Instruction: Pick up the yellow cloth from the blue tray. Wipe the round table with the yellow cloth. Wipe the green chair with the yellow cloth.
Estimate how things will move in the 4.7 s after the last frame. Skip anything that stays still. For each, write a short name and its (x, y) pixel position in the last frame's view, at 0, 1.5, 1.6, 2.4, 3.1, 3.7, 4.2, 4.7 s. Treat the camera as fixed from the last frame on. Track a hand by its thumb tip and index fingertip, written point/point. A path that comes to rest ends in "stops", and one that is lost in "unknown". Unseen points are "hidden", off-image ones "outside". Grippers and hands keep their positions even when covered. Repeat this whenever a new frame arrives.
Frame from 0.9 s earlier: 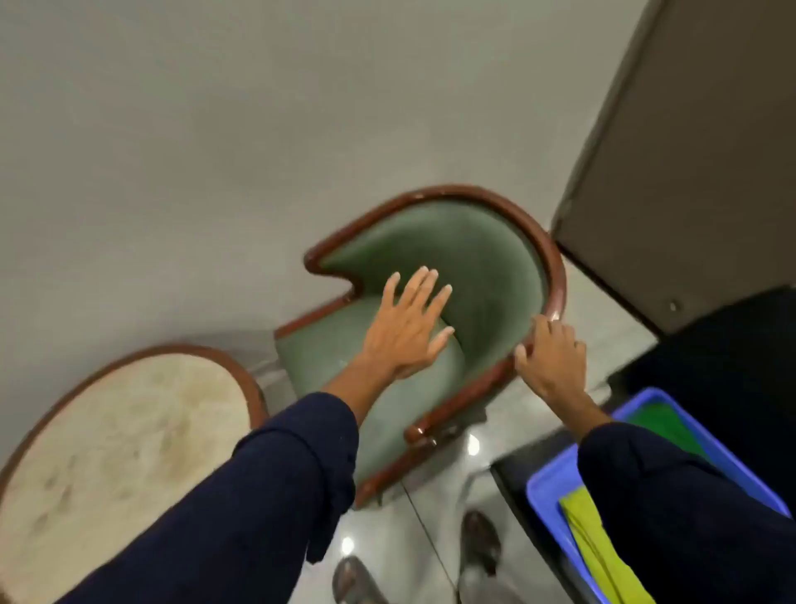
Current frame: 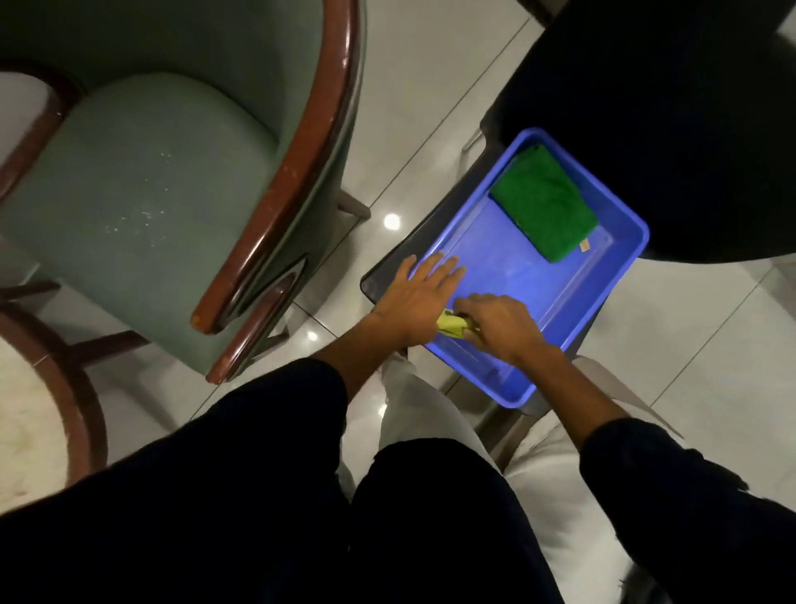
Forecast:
yellow cloth: (453, 325) outside outside outside outside (61, 230) outside outside
left hand: (434, 318)/(455, 272) outside outside outside (87, 356)/(88, 333) (21, 307)/outside (11, 314)/outside (6, 312)/outside
right hand: (458, 328)/(462, 316) outside/(38, 332) outside outside (63, 305)/(56, 296) (163, 215)/(209, 188) (87, 246)/(79, 213) (149, 307)/(122, 289)

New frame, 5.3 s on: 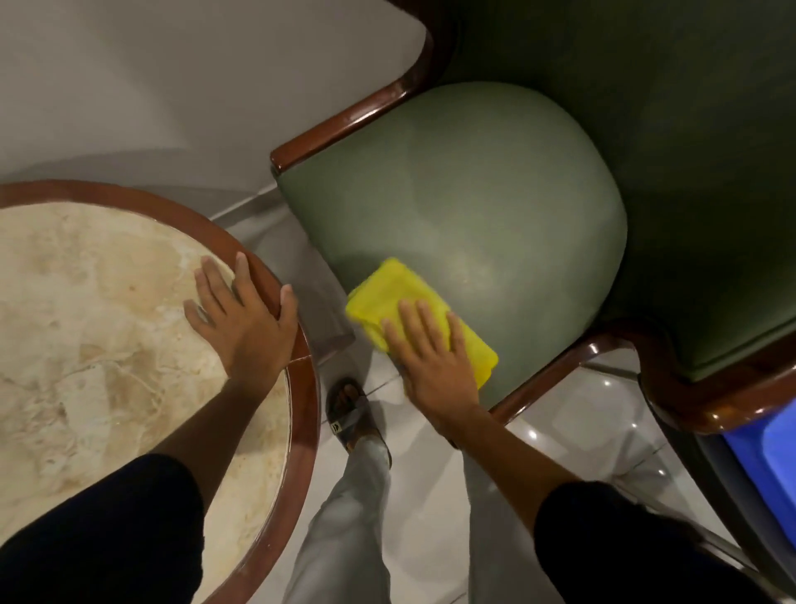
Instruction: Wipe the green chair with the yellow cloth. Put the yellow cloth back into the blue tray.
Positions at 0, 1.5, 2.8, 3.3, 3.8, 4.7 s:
yellow cloth: (419, 325) outside outside outside outside outside
left hand: (279, 286)/(235, 262) outside outside outside outside outside
right hand: (400, 363)/(390, 323) outside outside outside outside outside

